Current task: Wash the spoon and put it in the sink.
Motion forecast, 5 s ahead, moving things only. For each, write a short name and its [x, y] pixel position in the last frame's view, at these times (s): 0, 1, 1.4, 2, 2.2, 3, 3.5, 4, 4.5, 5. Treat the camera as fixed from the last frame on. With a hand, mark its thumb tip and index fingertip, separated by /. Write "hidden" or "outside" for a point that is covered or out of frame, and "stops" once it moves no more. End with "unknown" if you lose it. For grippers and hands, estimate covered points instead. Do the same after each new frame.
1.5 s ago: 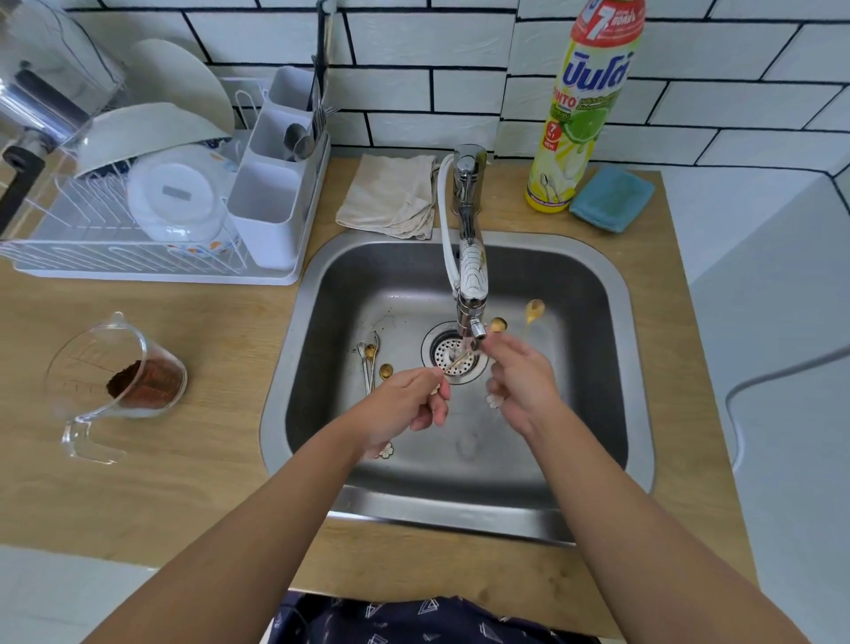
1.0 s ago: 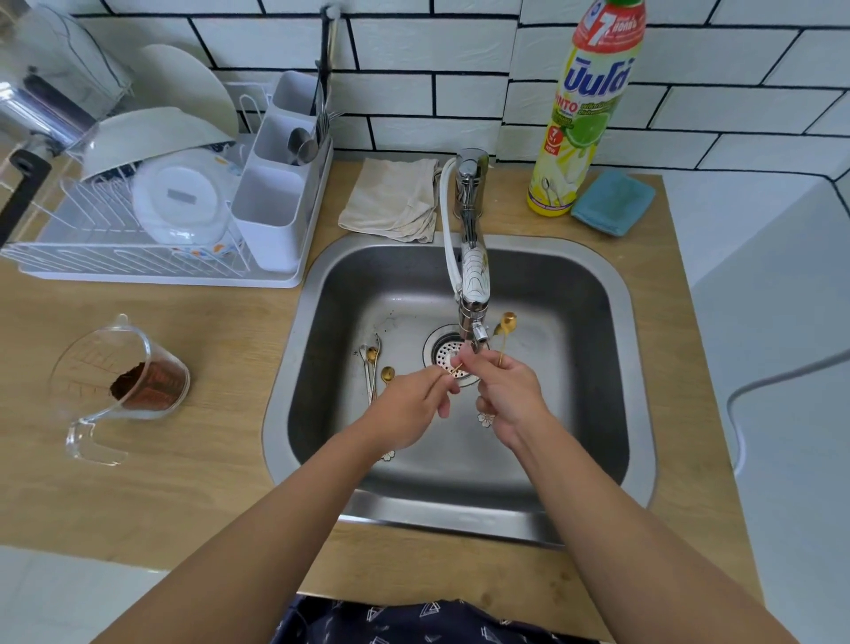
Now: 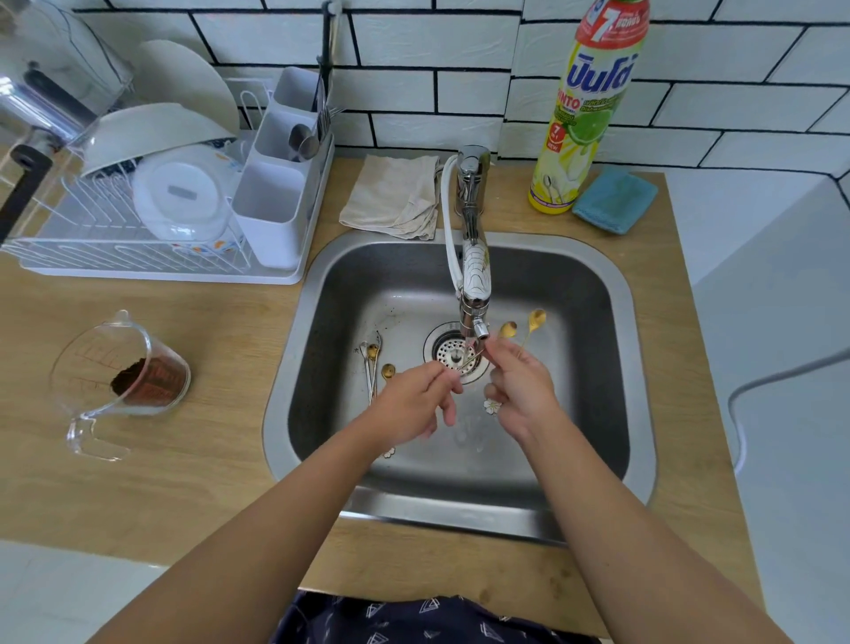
gold spoon with flower end: [521, 349] [555, 347] [561, 345] [492, 354] [483, 360] [488, 355] [496, 352] [505, 349] [493, 351] [555, 341]
gold spoon with flower end: [474, 359] [505, 345] [515, 338] [440, 386] [442, 389] [435, 383] [436, 384] [439, 381] [441, 383] [517, 343]
left hand: [452, 371]/[454, 394] [464, 348]/[478, 357] [468, 339]/[479, 363] [434, 400]/[435, 416] [435, 403]/[433, 421] [429, 393]/[426, 413] [434, 389]/[429, 410] [439, 384]/[436, 408] [437, 384]/[435, 412] [482, 347]/[488, 359]
right hand: [481, 338]/[480, 346] [517, 335]/[518, 338] [525, 325]/[518, 334] [463, 353]/[460, 355] [464, 355]/[449, 359] [458, 348]/[453, 350] [470, 344]/[453, 349] [466, 347]/[469, 354] [473, 340]/[456, 347] [531, 328]/[518, 337]

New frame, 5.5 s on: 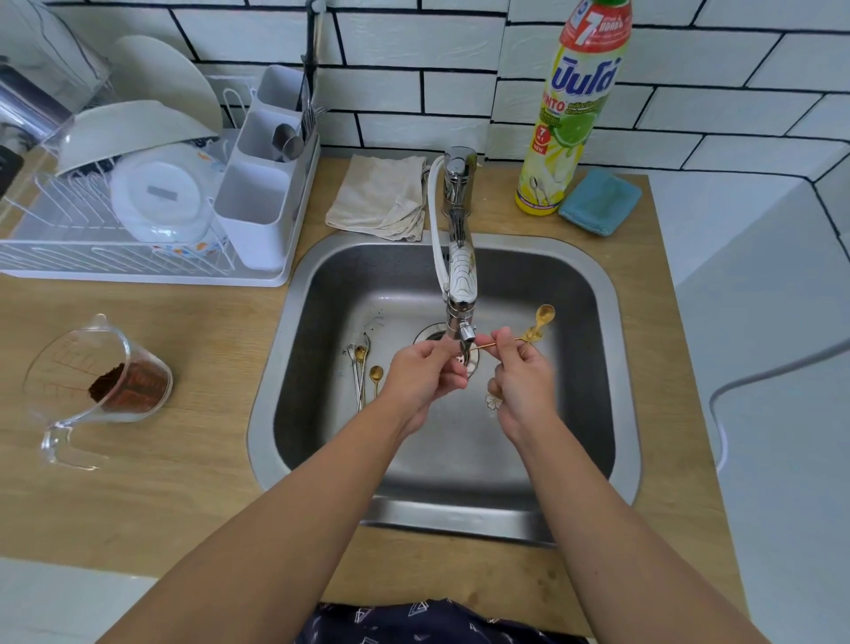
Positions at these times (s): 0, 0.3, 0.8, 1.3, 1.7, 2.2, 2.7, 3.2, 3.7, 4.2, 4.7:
gold spoon with flower end: [527, 344] [533, 340] [526, 341] [536, 342] [531, 338] [533, 339] [508, 334] [515, 353] [515, 364] [491, 353] [473, 360]
gold spoon with flower end: [491, 344] [492, 340] [486, 346] [495, 346] [493, 336] [497, 338] [503, 335] [515, 345] [513, 355] [490, 348] [472, 356]
long silver spoon: [356, 382] [356, 382] [356, 382] [356, 382] [356, 382] [356, 382] [356, 382] [356, 390] [356, 396] [415, 385] [414, 385]
left hand: [452, 342]/[459, 353] [455, 343]/[461, 363] [458, 347]/[466, 367] [453, 358]/[472, 360] [456, 346]/[467, 358] [460, 366]/[476, 373] [474, 373]/[472, 390] [379, 383]/[366, 372] [359, 407]/[349, 404] [393, 399]/[396, 396] [408, 388]/[405, 409]
right hand: [503, 332]/[490, 343] [507, 321]/[494, 340] [497, 325]/[481, 339] [507, 323]/[496, 340] [498, 324]/[491, 336] [500, 325]/[493, 338] [494, 322]/[470, 343] [510, 327]/[484, 333] [505, 332]/[480, 339] [454, 345]/[461, 342] [433, 361]/[440, 350]

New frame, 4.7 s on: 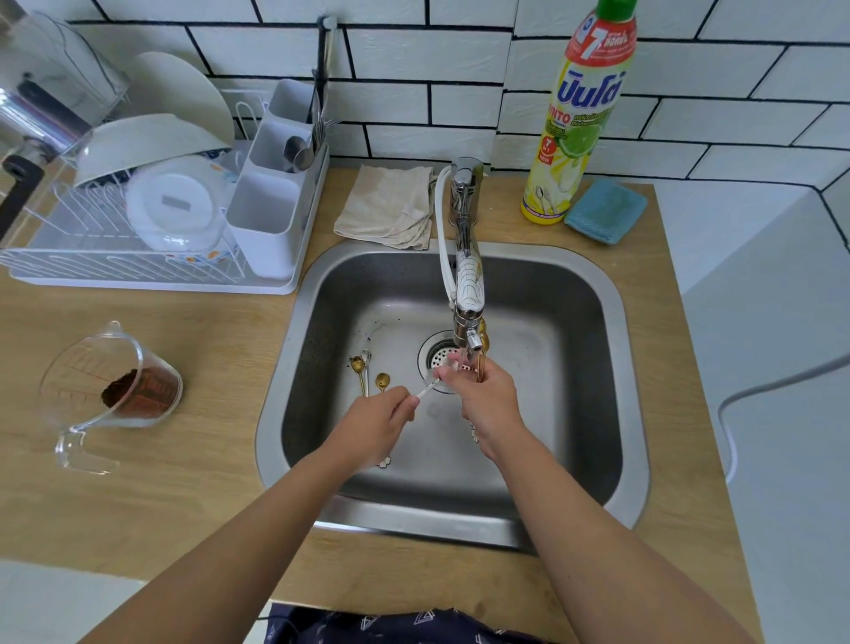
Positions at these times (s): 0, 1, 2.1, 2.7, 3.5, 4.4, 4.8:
gold spoon with flower end: [479, 368] [480, 369] [486, 371] [490, 373] [492, 374] [555, 346] [552, 349]
gold spoon with flower end: [478, 364] [478, 365] [480, 366] [481, 361] [483, 362] [548, 334] [544, 335]
long silver spoon: [421, 393] [431, 390] [426, 401] [430, 395] [445, 385] [490, 358] [484, 368]
left hand: [415, 395]/[411, 417] [426, 391]/[416, 415] [430, 395]/[429, 426] [426, 389]/[428, 416] [439, 383]/[441, 408] [470, 367]/[475, 390] [464, 369]/[473, 398]
right hand: [439, 369]/[446, 358] [458, 356]/[447, 358] [451, 360]/[451, 360] [462, 354]/[454, 363] [456, 357]/[455, 377] [529, 328]/[516, 337] [518, 323]/[517, 345]

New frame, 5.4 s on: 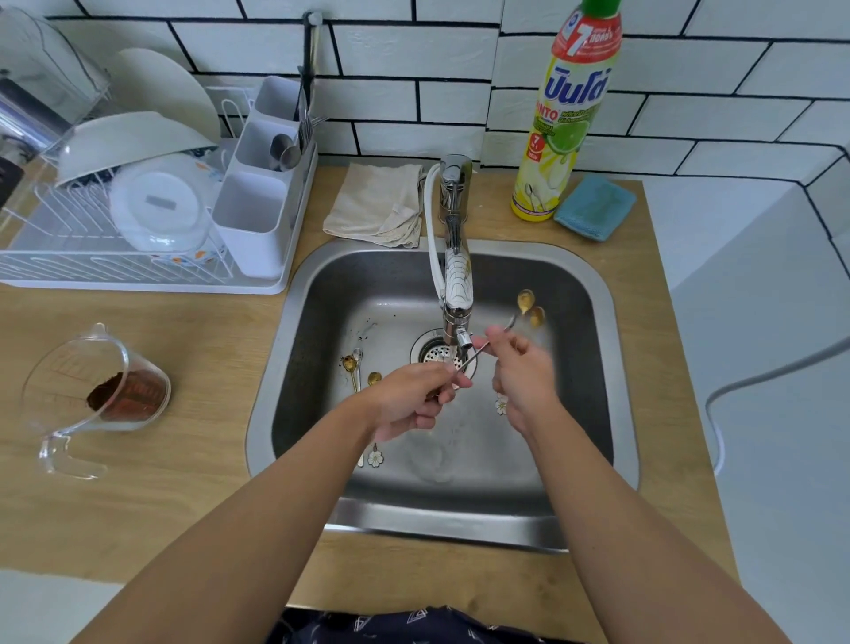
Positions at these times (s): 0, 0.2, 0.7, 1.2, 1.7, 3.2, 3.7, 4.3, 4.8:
gold spoon with flower end: [525, 348] [480, 370] [498, 358] [478, 374] [501, 362] [485, 364] [475, 370] [483, 370] [484, 367]
gold spoon with flower end: [518, 337] [472, 359] [488, 348] [468, 366] [490, 352] [479, 353] [468, 363] [472, 357] [472, 353]
long silver spoon: [469, 363] [435, 380] [434, 381] [429, 379] [435, 377] [414, 393] [408, 398] [415, 398] [414, 395]
left hand: [454, 368]/[466, 386] [437, 377]/[435, 388] [427, 386]/[426, 399] [434, 381]/[426, 392] [426, 374]/[428, 396] [405, 391]/[411, 416] [397, 399]/[399, 427] [412, 390]/[402, 428] [411, 390]/[398, 428]
right hand: [493, 327]/[489, 342] [442, 363]/[441, 376] [453, 349]/[449, 358] [432, 363]/[430, 374] [453, 351]/[457, 351] [450, 353]/[448, 355] [447, 347]/[432, 360] [448, 355]/[439, 358] [443, 358]/[438, 351]

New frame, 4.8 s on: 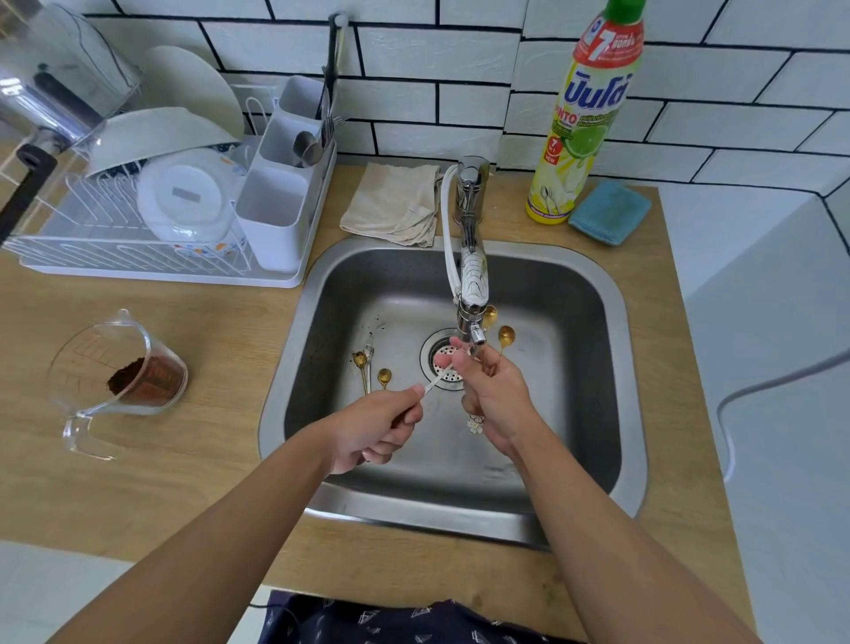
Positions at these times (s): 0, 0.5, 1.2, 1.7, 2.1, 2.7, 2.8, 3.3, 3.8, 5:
gold spoon with flower end: [495, 367] [491, 368] [541, 351] [543, 347] [529, 352] [506, 355] [514, 357] [530, 370] [527, 367] [492, 361]
gold spoon with flower end: [483, 352] [481, 355] [532, 338] [535, 332] [518, 341] [506, 345] [515, 348] [530, 359] [522, 359] [487, 351]
long silver spoon: [425, 390] [418, 397] [481, 354] [499, 344] [490, 348] [502, 351] [507, 351] [526, 354] [519, 355] [482, 359]
gold spoon with flower end: [384, 406] [384, 406] [384, 406] [384, 406] [384, 406] [384, 406] [384, 406] [383, 413] [417, 398] [440, 390]
left hand: [423, 385]/[408, 423] [413, 399]/[410, 426] [452, 371]/[453, 397] [487, 345]/[479, 382] [463, 356]/[467, 375] [473, 391]/[481, 413] [486, 386]/[483, 421] [390, 394]/[374, 386] [418, 382]/[416, 383] [444, 370]/[454, 379]
right hand: [455, 356]/[450, 348] [468, 345]/[455, 357] [506, 325]/[494, 338] [511, 323]/[495, 336] [489, 335]/[481, 348] [490, 337]/[471, 361] [500, 334]/[486, 366] [516, 347]/[499, 361] [492, 350]/[488, 357] [462, 350]/[453, 360]

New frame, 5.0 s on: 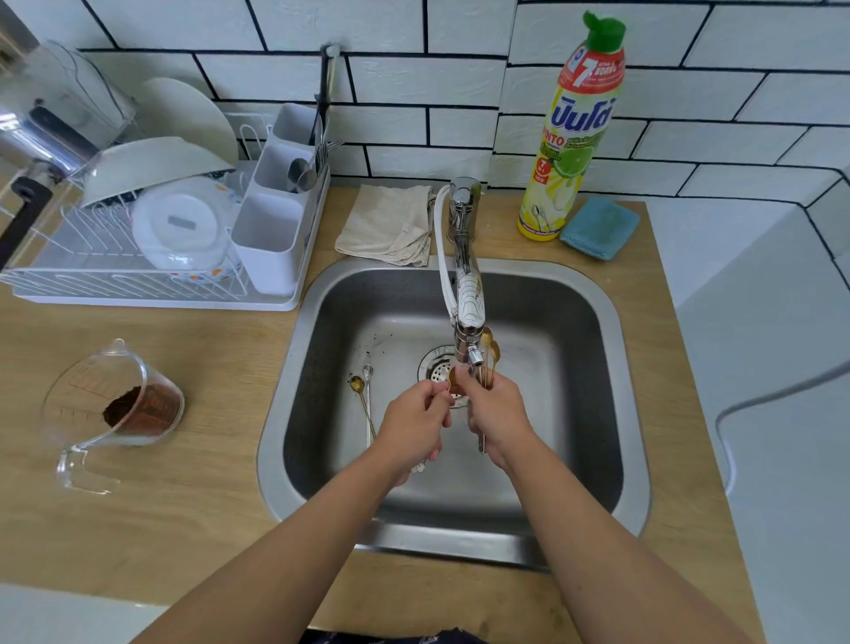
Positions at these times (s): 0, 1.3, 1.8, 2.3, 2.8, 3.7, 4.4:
gold spoon with flower end: [490, 378] [501, 376] [500, 381] [494, 383] [498, 384] [488, 386] [540, 369]
gold spoon with flower end: [485, 369] [494, 365] [492, 369] [482, 372] [489, 374] [481, 375] [532, 358]
long silver spoon: [479, 377] [489, 365] [487, 369] [476, 371] [483, 375] [476, 379] [526, 356]
gold spoon with flower end: [440, 413] [439, 401] [449, 402] [442, 403] [441, 414] [442, 408] [494, 368]
left hand: [442, 389]/[453, 398] [443, 384]/[457, 401] [450, 389]/[461, 404] [439, 390]/[453, 404] [441, 403]/[450, 427] [444, 393]/[452, 414] [472, 376]/[484, 388]
right hand: [460, 368]/[451, 378] [457, 369]/[452, 369] [467, 368]/[459, 374] [462, 364]/[447, 367] [456, 373]/[454, 376] [455, 369]/[444, 380] [508, 347]/[490, 358]

